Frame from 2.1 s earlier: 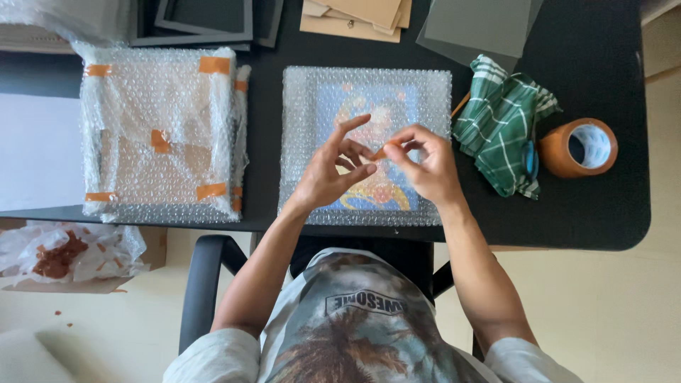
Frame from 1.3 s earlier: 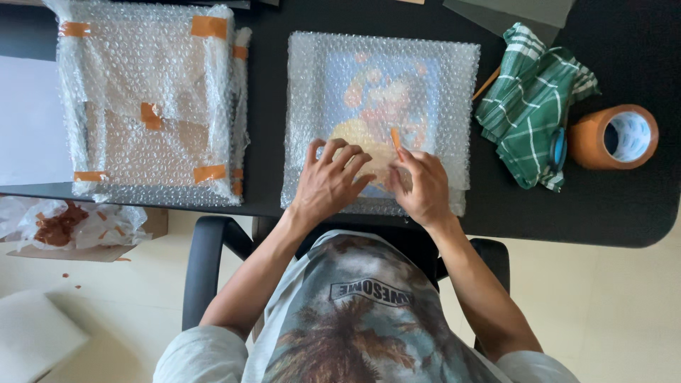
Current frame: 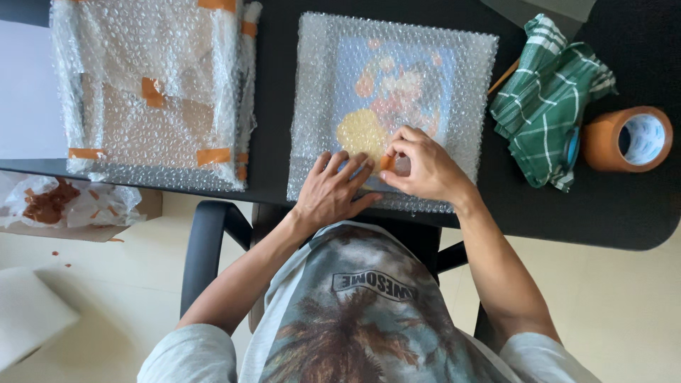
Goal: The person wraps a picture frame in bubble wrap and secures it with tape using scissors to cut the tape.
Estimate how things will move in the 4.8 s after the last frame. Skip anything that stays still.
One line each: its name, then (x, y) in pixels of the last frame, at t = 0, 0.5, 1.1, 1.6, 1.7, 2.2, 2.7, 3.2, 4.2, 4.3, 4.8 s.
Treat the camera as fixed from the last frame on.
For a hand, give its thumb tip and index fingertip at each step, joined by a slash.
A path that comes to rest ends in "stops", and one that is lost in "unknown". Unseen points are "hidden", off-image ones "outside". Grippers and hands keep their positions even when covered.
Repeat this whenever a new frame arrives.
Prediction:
bubble-wrapped cartoon picture frame: (389, 114) (390, 112) (391, 113) (391, 113) (391, 113) (393, 114) (388, 114) (395, 96) (395, 84) (396, 83) (395, 93)
strip of orange tape: (386, 163) (386, 164) (386, 166) (388, 164) (387, 163) (453, 94) stops
left hand: (379, 193)/(373, 163) (379, 190)/(372, 163) (381, 192)/(374, 163) (382, 193)/(383, 157) (383, 193)/(383, 157) (312, 142)/(302, 123) (312, 144)/(302, 112) (384, 201)/(389, 186) (397, 129)/(384, 86) (400, 128)/(385, 85) (458, 201)/(463, 158)
right hand: (385, 176)/(389, 169) (383, 176)/(385, 144) (383, 154)/(392, 147) (392, 174)/(401, 171) (390, 178)/(398, 173) (470, 159)/(496, 145) (449, 146)/(470, 137) (452, 24)/(463, 29) (406, 148)/(412, 114) (399, 159)/(410, 120) (602, 167)/(628, 149)

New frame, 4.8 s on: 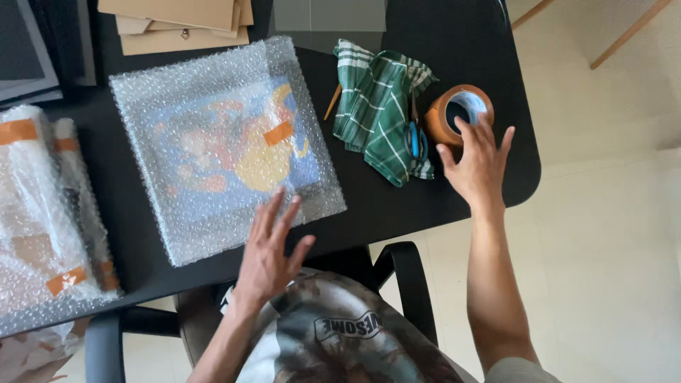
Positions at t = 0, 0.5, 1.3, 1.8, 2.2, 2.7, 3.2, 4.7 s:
orange tape roll: (460, 115) (376, 171) (334, 176) (347, 174) (352, 177) (359, 181) (360, 185) (359, 193)
blue-handled scissors: (416, 130) (416, 130) (416, 130) (416, 130) (414, 137) (489, 135) (441, 197) (412, 175)
left hand: (311, 235)/(299, 196) (357, 205)/(344, 150) (291, 170)/(291, 171) (315, 149)/(313, 149) (346, 174)/(342, 140) (360, 181)/(365, 145) (361, 185)/(370, 148) (360, 190)/(387, 144)
right hand: (444, 149)/(454, 128) (372, 220)/(378, 198) (305, 211)/(317, 190) (372, 163)/(378, 152) (414, 158)/(423, 148) (460, 158)/(472, 140) (430, 221)/(442, 188) (411, 198)/(420, 171)

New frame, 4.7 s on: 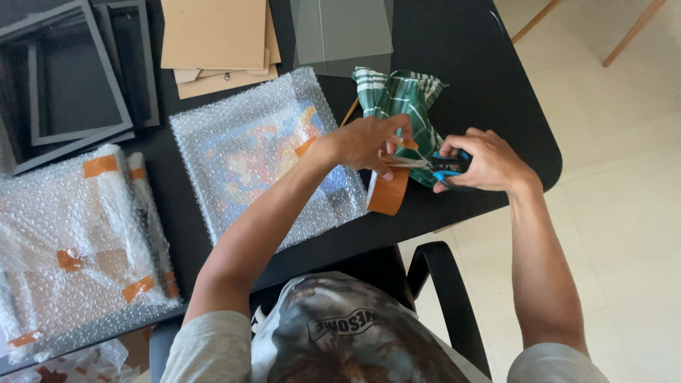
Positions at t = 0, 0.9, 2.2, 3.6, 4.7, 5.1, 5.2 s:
orange tape roll: (387, 187) (389, 190) (392, 191) (435, 133) stops
blue-handled scissors: (434, 165) (459, 160) stops
strip of orange tape: (404, 146) (407, 138) (405, 142) (321, 195) (218, 242) (232, 241) (225, 231)
left hand: (388, 181)/(407, 138) (389, 161)/(404, 139) (392, 172)/(403, 144) (318, 225)/(318, 196) (209, 264)/(210, 264) (231, 263)/(233, 254) (228, 266)/(234, 256)
right hand: (436, 187)/(442, 162) (413, 172)/(414, 168) (405, 173)/(407, 165) (321, 199)/(325, 190) (244, 259)/(221, 250) stops

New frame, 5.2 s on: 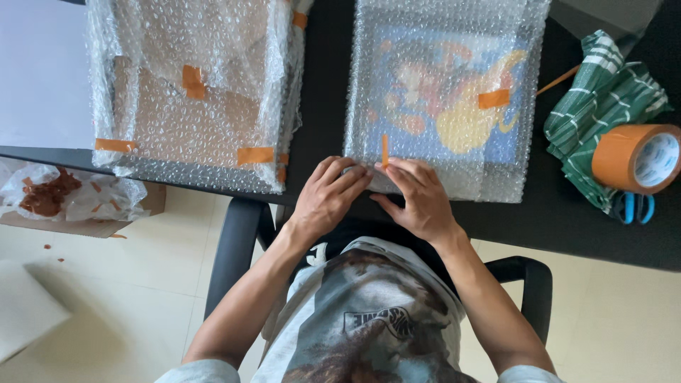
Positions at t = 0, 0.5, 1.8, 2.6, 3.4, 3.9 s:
strip of orange tape: (385, 150) (380, 140) (374, 169) (376, 158) stops
left hand: (363, 188)/(369, 178) (365, 167)/(367, 165) (362, 160)/(360, 141) (362, 158)/(351, 136) (364, 167)/(354, 158) (368, 167)/(369, 156)
right hand: (375, 191)/(385, 168) (384, 177)/(387, 151) (376, 169)/(378, 156) (369, 171)/(376, 151) (370, 145)/(373, 142) (366, 140)/(382, 127)

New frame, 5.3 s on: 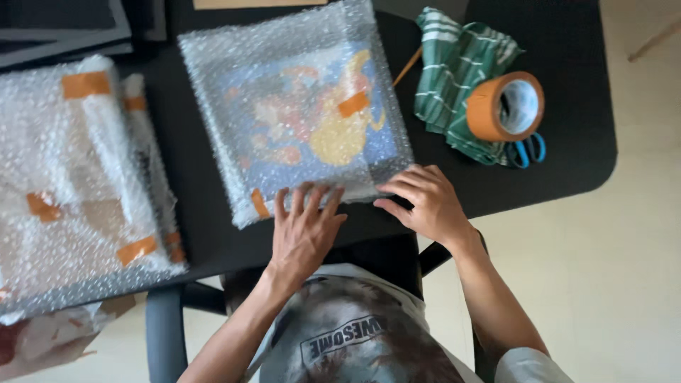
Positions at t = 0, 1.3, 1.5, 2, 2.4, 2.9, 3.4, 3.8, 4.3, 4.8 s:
bubble-wrapped cartoon picture frame: (298, 112) (311, 126) stops
orange tape roll: (505, 106) (521, 90) (531, 77) (523, 85) (487, 120) (453, 135) (458, 149) (456, 152) (457, 153) (460, 156)
blue-handled scissors: (524, 148) (524, 148) (524, 148) (524, 148) (524, 148) (524, 148) (524, 126) (516, 127) (528, 155) (515, 135)
left hand: (342, 214)/(338, 189) (534, 121)/(541, 112) (527, 108)/(548, 67) (536, 112)/(541, 99) (499, 99)/(495, 95) (476, 88)/(472, 85) (487, 150)/(486, 106) (482, 155)/(490, 110) stops
right hand: (375, 199)/(380, 189) (520, 144)/(538, 140) (518, 139)/(541, 126) (513, 144)/(532, 136) (492, 135)/(505, 142) (473, 112)/(470, 127) (544, 140)/(547, 138) (529, 152)/(535, 148) (551, 190)/(554, 164) (536, 166)/(537, 140)

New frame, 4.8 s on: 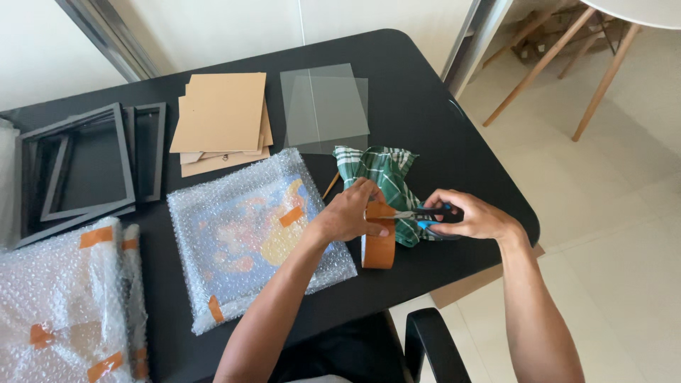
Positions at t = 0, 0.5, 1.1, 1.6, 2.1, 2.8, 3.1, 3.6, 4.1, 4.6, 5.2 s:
orange tape roll: (379, 238) (380, 239) (379, 241) (380, 246) (383, 251) (427, 203) (420, 192) stops
blue-handled scissors: (417, 215) (416, 214) (458, 199) (448, 221) stops
strip of orange tape: hidden (380, 206) (386, 199) (384, 201) (387, 210) (340, 200) (335, 226) (337, 206) (320, 244) (315, 237) (322, 220)
left hand: (383, 236)/(379, 202) (386, 239)/(382, 203) (386, 234)/(383, 195) (380, 225)/(379, 201) (380, 229)/(375, 209) (343, 228)/(334, 199) (332, 258)/(328, 225) (311, 284)/(307, 257) (312, 279)/(309, 278) (309, 268)/(307, 269) (312, 272)/(308, 265)
right hand: (430, 234)/(426, 215) (429, 228)/(427, 215) (465, 222)/(470, 202) (411, 230)/(413, 225) (394, 228)/(390, 219) (401, 223)/(410, 190) (350, 230)/(358, 208) (335, 237)/(342, 210) (332, 273)/(319, 253) (327, 262)/(316, 242) (322, 242)/(322, 221)

